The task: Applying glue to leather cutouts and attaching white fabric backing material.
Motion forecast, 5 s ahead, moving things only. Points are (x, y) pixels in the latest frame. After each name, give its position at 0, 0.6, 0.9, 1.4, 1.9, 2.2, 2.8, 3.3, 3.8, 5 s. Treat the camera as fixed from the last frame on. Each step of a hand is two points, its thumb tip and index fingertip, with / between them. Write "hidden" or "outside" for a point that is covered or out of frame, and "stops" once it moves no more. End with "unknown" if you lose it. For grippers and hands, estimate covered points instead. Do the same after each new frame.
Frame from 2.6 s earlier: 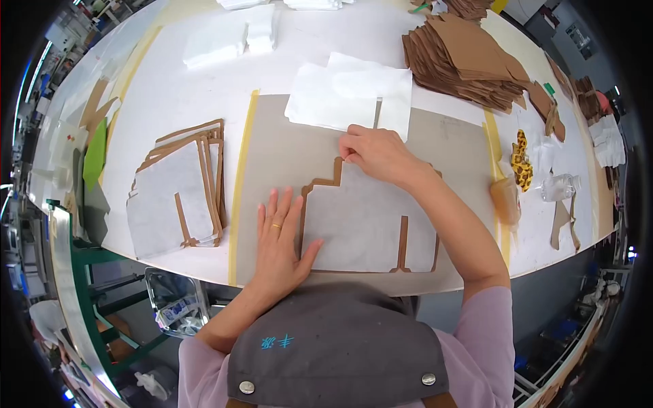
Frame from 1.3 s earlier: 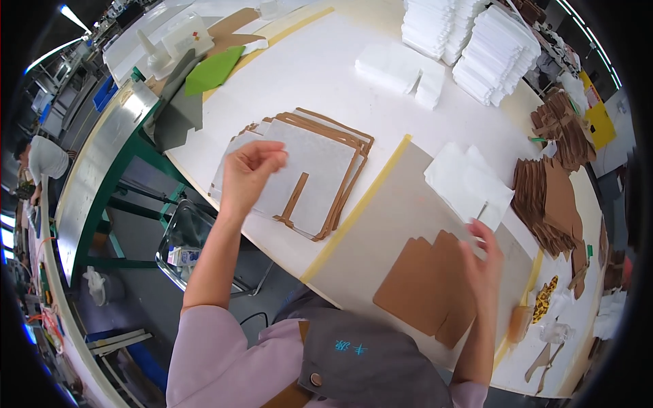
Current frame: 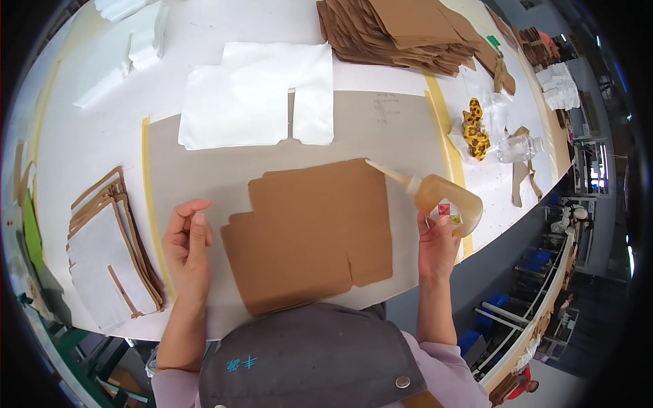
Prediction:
glue squeeze bottle: (445, 203) (441, 206) (436, 206) (364, 200) (361, 201) (337, 209) (322, 254) (457, 139) (442, 151) (432, 198)
left hand: (203, 213)/(213, 205) (196, 211)/(200, 197) (197, 215)/(199, 201) (207, 215)/(208, 200) (207, 212)/(209, 198) (202, 208)/(206, 194) (204, 199)/(207, 185) (217, 308)/(207, 294) stops
right hand: (440, 216)/(446, 197) (435, 216)/(449, 199) (430, 216)/(443, 199) (353, 222)/(375, 190) (359, 222)/(374, 184) (334, 230)/(346, 193) (328, 273)/(328, 223) (466, 139)/(455, 126) (443, 152)/(440, 134) (425, 215)/(432, 176)

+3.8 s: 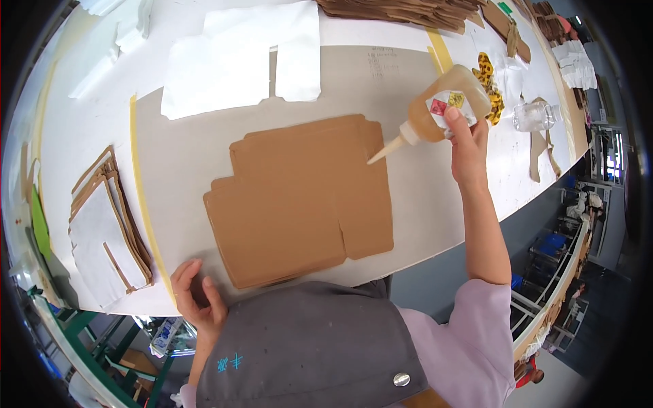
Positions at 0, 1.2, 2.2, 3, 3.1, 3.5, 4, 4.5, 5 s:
glue squeeze bottle: (446, 105) (434, 158) (427, 190) (325, 266) (405, 220) (435, 209) (492, 156) (491, 162) (491, 162)
left hand: (203, 279)/(195, 263) (202, 278)/(197, 263) (205, 279)/(203, 268) (209, 277)/(207, 269) (207, 279)/(204, 271) (211, 276)/(210, 270) (214, 266)/(213, 259) (188, 124)/(184, 100) (206, 122)/(188, 66)
right hand: (447, 106)/(445, 90) (427, 177)/(437, 135) (423, 205)/(439, 166) (332, 288)/(360, 228) (386, 238)/(403, 199) (429, 215)/(444, 193) (486, 161)/(487, 154) (301, 100)/(297, 69) (224, 90)/(231, 87)

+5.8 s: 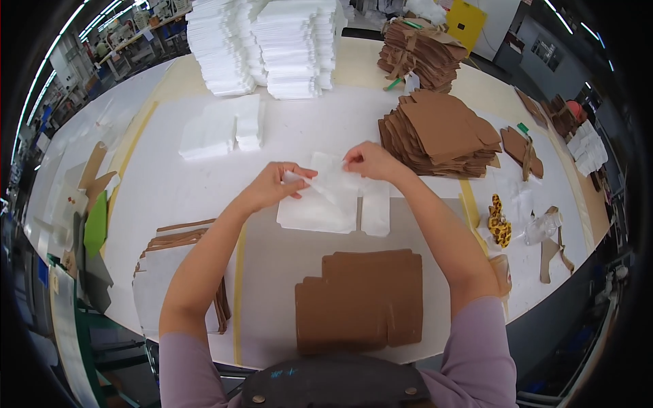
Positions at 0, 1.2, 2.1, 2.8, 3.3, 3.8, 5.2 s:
white fabric backing sheet: (335, 184) (338, 192) (338, 192) (358, 282) stops
left hand: (308, 183)/(310, 182) (296, 210)/(283, 195) (301, 205)/(287, 199) (302, 306)/(314, 296) (308, 306)/(312, 295) (306, 307)/(308, 296) (326, 309)/(332, 280)
right hand: (346, 170)/(347, 167) (379, 210)/(392, 195) (385, 205)/(395, 207) (417, 285)/(411, 273) (413, 286)/(407, 269) stops

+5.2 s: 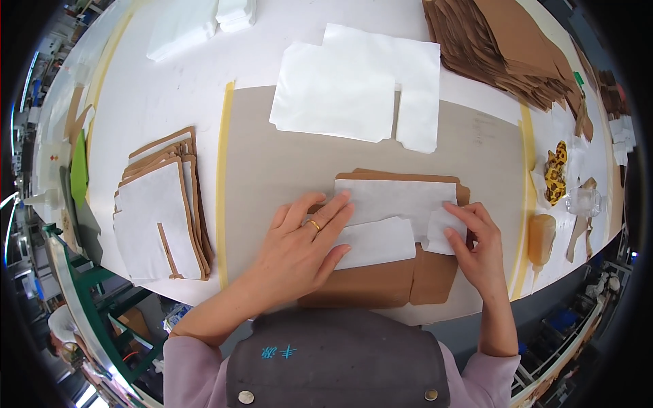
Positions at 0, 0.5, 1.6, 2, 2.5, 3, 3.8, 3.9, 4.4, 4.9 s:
brown leather cutout: (380, 270) (380, 270) (380, 270) (380, 270) (380, 270) (380, 270) (380, 270) (380, 270) (380, 270) (381, 249)
white fabric backing sheet: (383, 219) (402, 211) (398, 233) (403, 230) (403, 224) (386, 233) (393, 256) (393, 256) (393, 256) (379, 250)
left hand: (338, 247)/(349, 209) (387, 223)/(407, 196) (421, 227)/(443, 193) (422, 227)/(446, 191) (396, 251)/(396, 199) (332, 285)/(360, 246) (341, 314)/(369, 277) (387, 282)/(404, 226) (367, 270)/(349, 196) (335, 280)/(300, 215)
right hand: (450, 232)/(450, 206) (445, 229)/(444, 208) (438, 293)/(433, 286) (437, 313)/(438, 303) (434, 212)/(456, 156) (396, 282)/(386, 266) (437, 270)/(433, 237) (426, 250)/(424, 210) (427, 198)/(444, 157) (437, 177)/(439, 172)

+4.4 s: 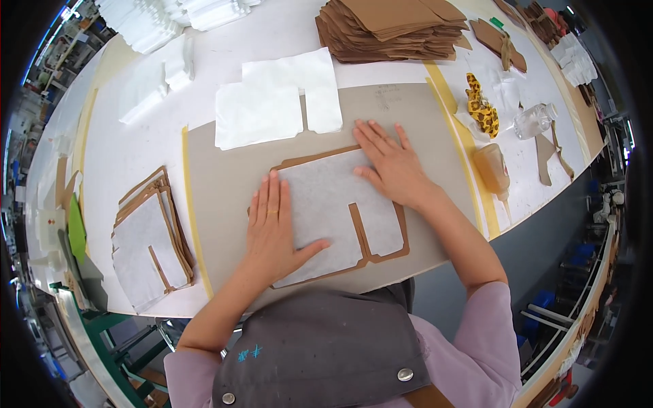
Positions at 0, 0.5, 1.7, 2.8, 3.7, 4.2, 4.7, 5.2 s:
brown leather cutout: (329, 216) (322, 216) (320, 222) (146, 251) stops
white fabric backing sheet: (326, 214) (319, 217) (316, 224) (145, 253) stops
glue squeeze bottle: (492, 170) (492, 170) (492, 170) hidden (468, 160) (471, 178) (464, 191) (464, 199)
left hand: (326, 245)/(286, 184) (298, 261)/(251, 208) (275, 226)/(272, 216) (237, 241)/(187, 225) (261, 246)/(247, 220) (272, 205)/(264, 194) (267, 205)/(262, 195) (255, 202)/(253, 190)
right hand: (358, 170)/(360, 131) (361, 150)/(360, 145) (392, 166)/(392, 151) (451, 128)/(457, 101) (480, 180)/(473, 160) (479, 194)/(471, 171) (461, 199)/(469, 183) (455, 208)/(473, 188)

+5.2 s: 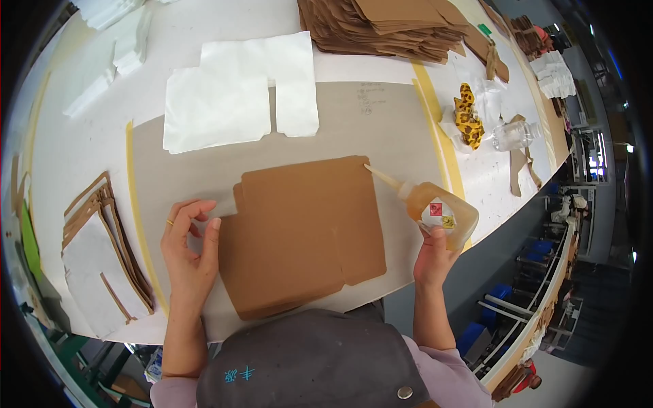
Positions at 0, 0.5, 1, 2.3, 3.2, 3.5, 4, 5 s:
glue squeeze bottle: (439, 212) (409, 214) (338, 201) (369, 222) (448, 181) (457, 241) (441, 225) (425, 220)
left hand: (214, 220)/(211, 207) (209, 221)/(207, 210) (210, 220)/(206, 208) (195, 200)/(195, 190) (183, 192)/(186, 187) (181, 192)/(185, 185) (182, 192)/(182, 183) (187, 193)/(188, 187)
right hand: (434, 227)/(452, 204) (401, 232)/(428, 202) (342, 224)/(372, 174) (412, 235)/(386, 186) (456, 180)/(455, 153) (466, 253)/(465, 221) (448, 244)/(444, 197) (428, 233)/(437, 195)

